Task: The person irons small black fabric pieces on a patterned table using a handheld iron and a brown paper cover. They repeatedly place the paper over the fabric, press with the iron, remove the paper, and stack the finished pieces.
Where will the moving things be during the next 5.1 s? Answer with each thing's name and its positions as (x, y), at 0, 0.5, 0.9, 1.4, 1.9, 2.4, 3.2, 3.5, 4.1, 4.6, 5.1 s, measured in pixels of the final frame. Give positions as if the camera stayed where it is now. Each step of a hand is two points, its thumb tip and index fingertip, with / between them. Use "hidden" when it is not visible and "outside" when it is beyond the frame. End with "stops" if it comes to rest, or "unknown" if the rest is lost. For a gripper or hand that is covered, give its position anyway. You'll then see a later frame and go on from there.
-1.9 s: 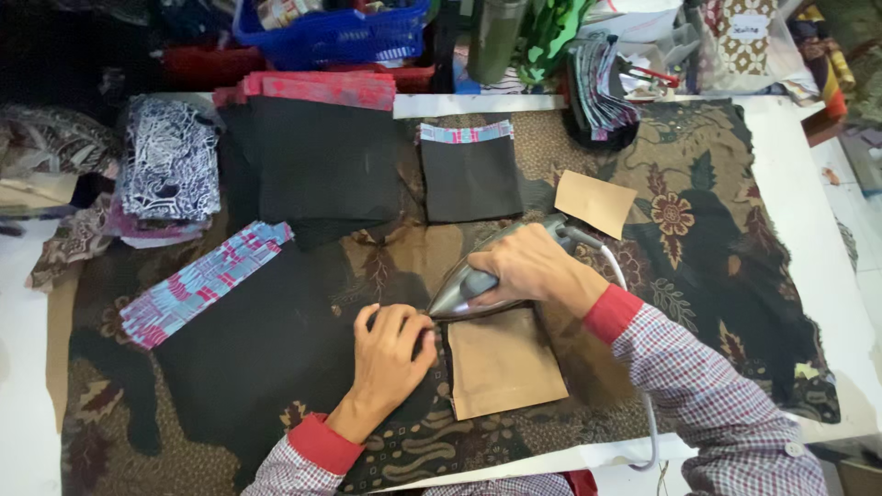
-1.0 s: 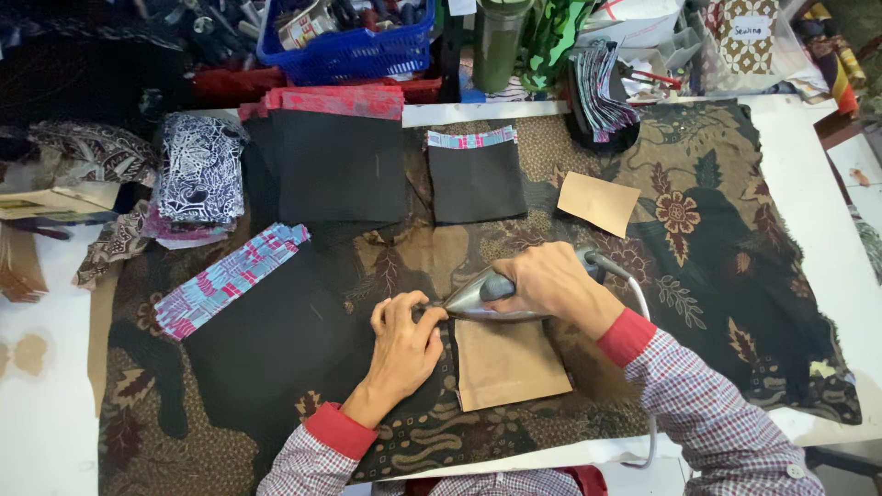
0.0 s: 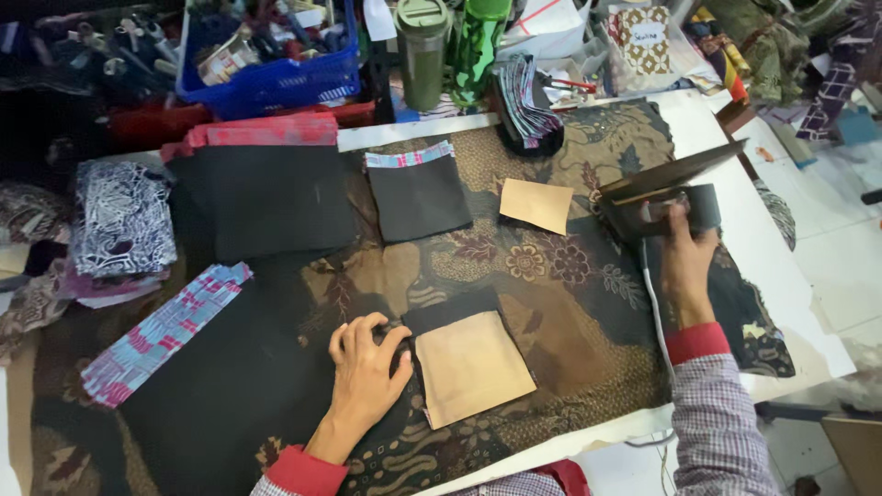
large brown paper template: (473, 366) (473, 366) (473, 366) (473, 366) (473, 366) (473, 366) (475, 383) (531, 249) (529, 201) stops
small brown paper pad: (536, 205) (533, 199) (464, 298) (473, 332) (433, 318) (485, 308) (538, 261) stops
black fabric piece with blue-pink trim: (452, 306) (452, 306) (452, 306) (452, 306) (452, 306) (452, 306) (452, 306) (452, 306) (459, 360) (460, 360) (484, 374)
left hand: (407, 356)/(405, 331) (414, 366)/(406, 334) (414, 371)/(404, 336) (415, 374)/(403, 337) (415, 374)/(386, 323) (412, 372)/(396, 325) (403, 361)/(409, 329) (402, 366)/(396, 342) (416, 435)/(418, 422) (426, 432)/(430, 417) (424, 405)/(422, 386)
right hand: (675, 204)/(674, 202) (521, 218)/(525, 185) (484, 331)/(452, 291) (482, 353)/(451, 321) (441, 344)/(409, 312) (497, 334)/(473, 309) (544, 399)/(526, 386) (589, 307)/(584, 296) (529, 397)/(517, 378) (517, 416)/(514, 384) (549, 374)/(540, 367)

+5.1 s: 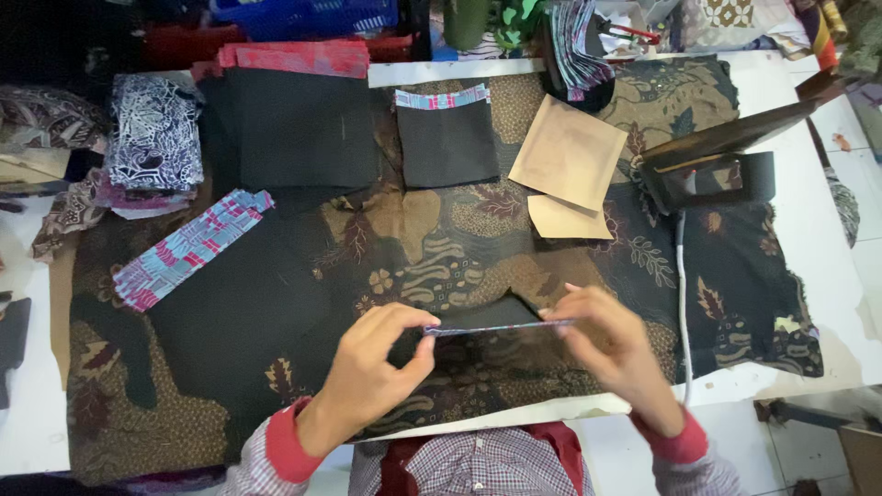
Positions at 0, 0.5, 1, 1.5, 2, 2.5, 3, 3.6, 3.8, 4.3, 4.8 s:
handheld electric iron: (712, 165) (712, 165) (712, 165) (654, 243) (565, 309) (596, 331) (706, 169) (693, 150) stops
black fabric piece with blue-pink trim: (493, 325) (469, 304) (472, 306) (475, 306) (471, 306) (471, 304) (474, 304) (469, 298) (468, 300) (460, 168) (448, 141)
left hand: (429, 341)/(429, 323) (404, 272)/(400, 273) (402, 265)/(400, 267) (404, 266)/(401, 266) (404, 267)/(400, 267) (403, 267)/(399, 266) (392, 251)/(406, 262) (409, 276)/(399, 273) (406, 270)/(397, 268) (404, 119)/(402, 125) (401, 83)/(394, 94)
right hand: (560, 330)/(552, 322) (479, 230)/(475, 223) (697, 213)/(766, 197) (636, 248)/(676, 253) (538, 307)/(576, 304) (569, 328)/(600, 314) (733, 181)/(742, 172) (510, 225)/(513, 225) (478, 232)/(487, 225) (506, 111)/(505, 117) (483, 80)/(485, 87)

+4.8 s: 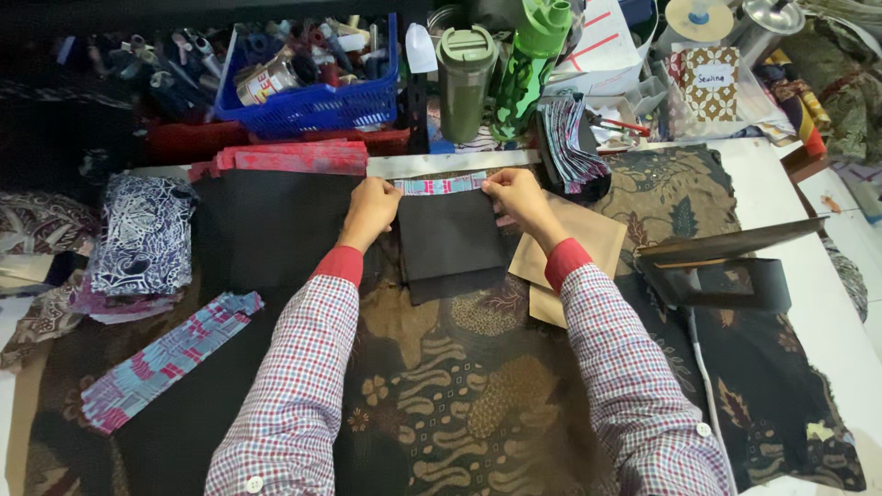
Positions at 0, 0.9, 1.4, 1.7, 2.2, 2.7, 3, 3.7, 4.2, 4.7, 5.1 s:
large brown paper template: (579, 241) (579, 241) (579, 241) (579, 241) (579, 241) (579, 241) (579, 241) (611, 285) (578, 362) (567, 375) (504, 386)
black fabric piece with blue-pink trim: (449, 236) (447, 231) (447, 232) (438, 238) (431, 257) stops
black fabric piece with blue-pink trim: (204, 411) (204, 411) (204, 411) (204, 411) (204, 411) (204, 411) (224, 404) (380, 354) (462, 419) (467, 441) (440, 408)
left hand: (401, 189)/(395, 199) (449, 287)/(443, 268) (421, 257)/(428, 252) (409, 279)/(420, 271) (282, 283)/(284, 276) (190, 354)/(165, 339) (203, 353)/(184, 345) (377, 445)/(376, 436) (489, 492)/(493, 477) (458, 391)/(451, 375) (416, 339)/(411, 314)
right hand: (483, 184)/(485, 188) (496, 258)/(496, 253) (499, 254)/(496, 243) (502, 271)/(487, 266) (591, 396)/(570, 369) (582, 385)/(572, 363) (566, 325)/(561, 306) (656, 370)/(648, 329) (624, 435)/(620, 399) (617, 442)/(606, 414) (558, 448)/(528, 420)

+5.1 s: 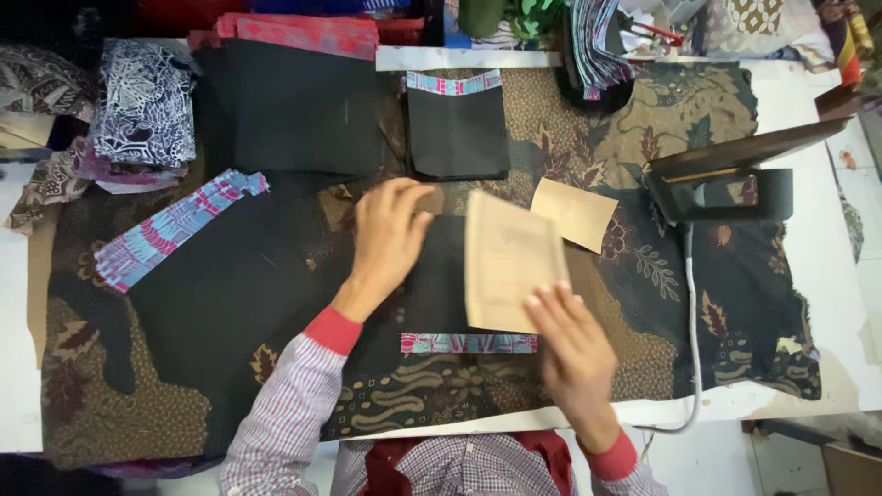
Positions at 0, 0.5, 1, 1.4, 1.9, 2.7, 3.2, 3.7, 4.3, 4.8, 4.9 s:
large brown paper template: (514, 265) (464, 288) (463, 292) stops
black fabric piece with blue-pink trim: (446, 285) (446, 285) (466, 229) (462, 234) (464, 242) stops
left hand: (430, 217)/(427, 191) (403, 322)/(404, 305) (403, 359)/(404, 344) (408, 366)/(405, 355) (418, 359)/(417, 280) (421, 369)/(415, 280) stops
right hand: (558, 329)/(533, 297) (487, 354)/(469, 321) (490, 359)/(471, 325) (492, 362)/(471, 330) (499, 360)/(487, 331) (508, 367)/(506, 321) (521, 353)/(507, 329) (531, 355)/(506, 331) (531, 357)/(506, 338) (523, 361)/(506, 342) (524, 363)/(507, 343)

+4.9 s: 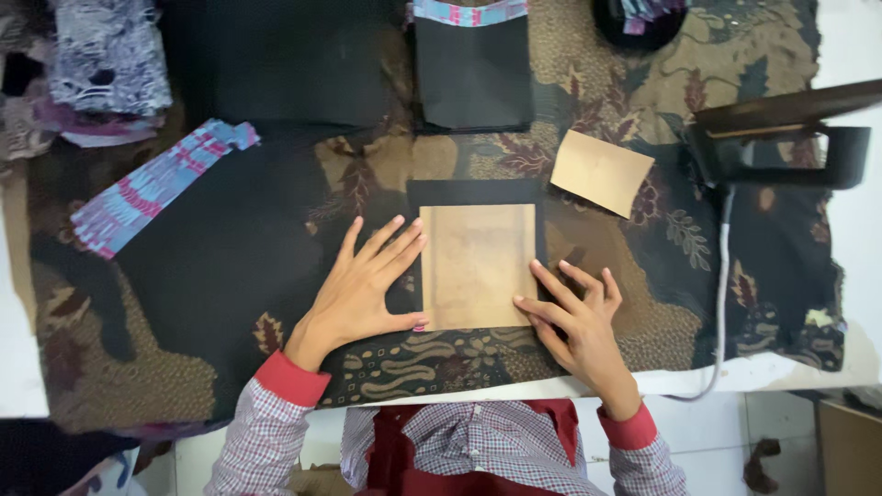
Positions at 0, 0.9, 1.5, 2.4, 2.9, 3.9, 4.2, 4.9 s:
handheld electric iron: (781, 141) (781, 141) (781, 141) (781, 141) (781, 141) (803, 125) (646, 309) (568, 310)
left hand: (425, 323)/(422, 235) (427, 322)/(424, 235) (429, 322)/(425, 234) (490, 310)/(516, 256) (493, 308)/(547, 245) (495, 312)/(533, 270) (497, 310)/(532, 269) (494, 305)/(518, 261)
right hand: (534, 322)/(517, 302) (535, 320)/(518, 300) (535, 317)/(520, 299) (531, 310)/(560, 271) (524, 317)/(539, 294) (813, 150)/(826, 141) (652, 286)/(682, 288) (571, 282)/(607, 295)

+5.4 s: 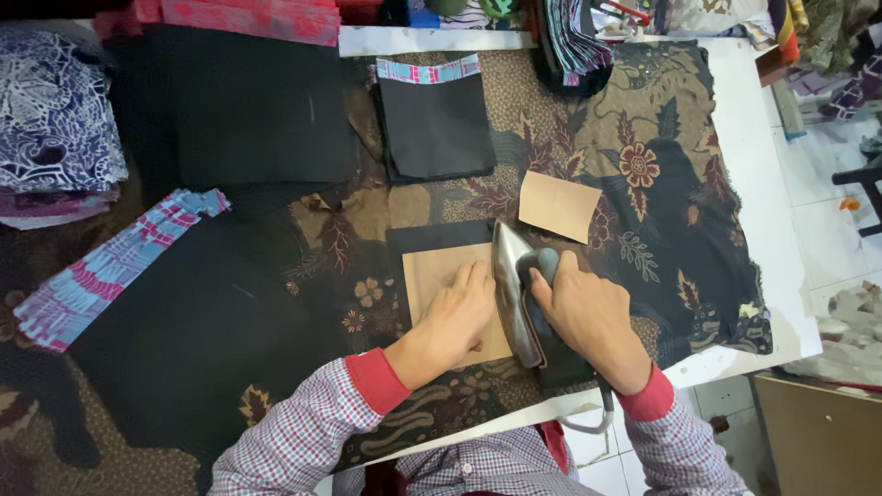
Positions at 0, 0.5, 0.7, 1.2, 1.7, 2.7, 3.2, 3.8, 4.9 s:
handheld electric iron: (535, 303) (531, 293) (537, 323) (653, 305) (707, 191) stops
small brown paper pad: (558, 207) (558, 207) (558, 207) (558, 207) (558, 207) (503, 251) (540, 188) (596, 204) (596, 204)
left hand: (472, 346)/(484, 290) (474, 344)/(486, 283) (474, 344)/(498, 267) (467, 340)/(503, 271) (470, 343)/(502, 271) (471, 347)/(485, 259) (462, 348)/(462, 304) (392, 339)/(395, 321) (415, 362)/(413, 313)
right hand: (534, 273)/(567, 278) (526, 262)/(558, 258) (533, 294)/(565, 297) (674, 290)/(692, 292) (636, 260)/(654, 243) (527, 267)/(492, 240) (563, 216)/(545, 182) (437, 357)/(421, 294) (435, 356)/(426, 295)

